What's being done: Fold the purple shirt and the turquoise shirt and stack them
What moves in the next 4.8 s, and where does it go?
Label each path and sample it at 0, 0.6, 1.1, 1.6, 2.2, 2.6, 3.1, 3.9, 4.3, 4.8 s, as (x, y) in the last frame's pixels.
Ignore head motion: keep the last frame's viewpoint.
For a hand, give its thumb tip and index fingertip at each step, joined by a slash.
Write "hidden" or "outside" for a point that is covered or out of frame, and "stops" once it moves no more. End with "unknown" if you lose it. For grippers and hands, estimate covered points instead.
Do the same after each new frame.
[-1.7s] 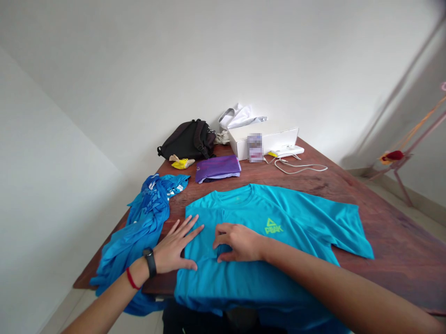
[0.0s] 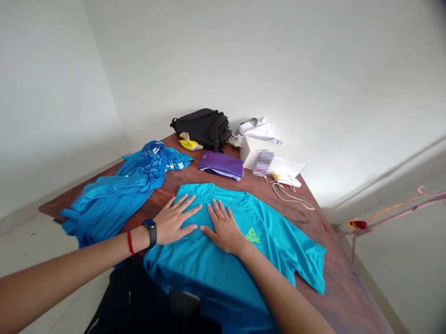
left hand: (197, 227)/(202, 207) (179, 226)/(190, 203) (157, 237)/(174, 218) (145, 241)/(146, 245) (157, 240)/(167, 238) (176, 215)/(184, 211) (168, 230)/(184, 205) (159, 236)/(182, 195) (189, 208)/(198, 195) (200, 216)/(210, 202)

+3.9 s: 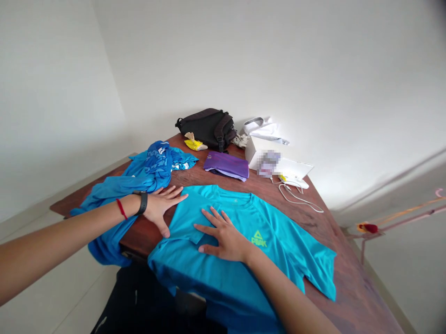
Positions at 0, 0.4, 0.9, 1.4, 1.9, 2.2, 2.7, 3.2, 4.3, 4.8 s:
left hand: (166, 236)/(188, 195) (196, 208)/(204, 195) (206, 217)/(216, 203) (205, 211)/(210, 193) (200, 211)/(208, 194) (198, 227)/(207, 202) (191, 228)/(201, 215) (189, 217)/(198, 205) (209, 215)/(215, 198) (227, 192)/(226, 191)
right hand: (200, 253)/(195, 226) (201, 253)/(197, 221) (203, 248)/(199, 218) (208, 230)/(206, 212) (212, 224)/(211, 213) (216, 221)/(217, 213) (218, 218)/(218, 212) (218, 218)/(217, 214) (215, 220)/(216, 205) (215, 221)/(216, 204)

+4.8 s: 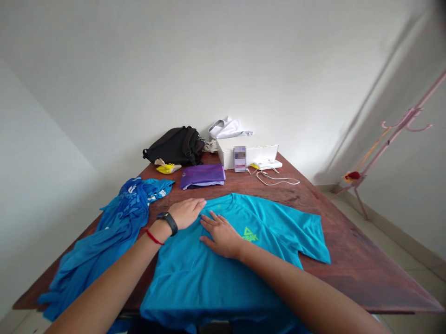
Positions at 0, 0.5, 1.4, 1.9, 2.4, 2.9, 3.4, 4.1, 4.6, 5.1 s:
left hand: (203, 206)/(206, 203) (256, 214)/(258, 210) (255, 218)/(258, 213) (258, 223)/(260, 211) unknown
right hand: (200, 239)/(199, 221) (204, 242)/(199, 221) (205, 256)/(202, 230) (259, 203)/(263, 207) (291, 214)/(291, 208) (296, 214)/(300, 214) (295, 207)/(304, 209) (300, 207)/(309, 208) (299, 205)/(305, 206) (286, 194)/(289, 194)

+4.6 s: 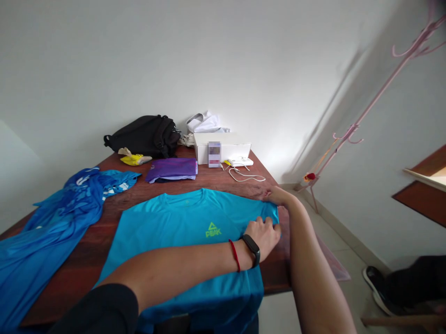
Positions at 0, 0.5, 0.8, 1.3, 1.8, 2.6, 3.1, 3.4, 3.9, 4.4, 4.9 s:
left hand: (272, 231)/(274, 231) (265, 233)/(267, 222) (275, 232)/(260, 215) (264, 206)/(252, 205) (253, 206)/(246, 198) (242, 207)/(249, 206) (230, 197)/(243, 209) (223, 196)/(237, 212) (224, 208)/(223, 210) (222, 224)/(216, 195) (243, 265)/(251, 235)
right hand: (262, 200)/(266, 201) (250, 190)/(253, 190) (249, 188)/(251, 189) (241, 189)/(241, 188) (237, 192)/(236, 188) (234, 190)/(235, 187) (236, 184)/(236, 185) (232, 193)/(231, 192) (232, 200)/(230, 196) (228, 200)/(230, 199) (228, 199)/(229, 200)

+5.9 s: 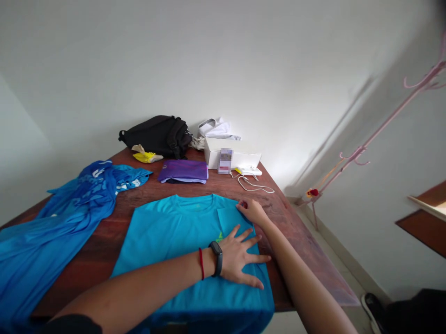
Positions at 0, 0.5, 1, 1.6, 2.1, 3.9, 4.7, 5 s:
left hand: (266, 291)/(272, 257) (262, 297)/(270, 271) (264, 294)/(259, 284) (258, 312)/(258, 270) unknown
right hand: (239, 206)/(240, 208) (238, 205)/(240, 208) (238, 205)/(240, 209) (238, 207)/(239, 208) (246, 208)/(251, 206) (238, 212)/(243, 199) (216, 223)/(218, 203) (221, 215)/(220, 206)

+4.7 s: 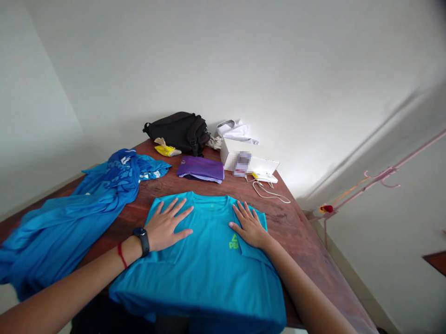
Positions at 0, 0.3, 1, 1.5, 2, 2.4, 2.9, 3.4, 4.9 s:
turquoise T-shirt with green logo: (206, 264) (205, 263) (205, 263) (205, 260) (208, 260) (207, 260) (205, 260) (205, 258) (195, 264)
right hand: (230, 224)/(233, 205) (236, 217)/(233, 207) (239, 213)/(239, 217) (233, 215)/(233, 202) (230, 226)/(230, 207) (236, 216)/(236, 201) (249, 201)/(250, 204) (244, 200)/(247, 204) (269, 306)/(278, 310)

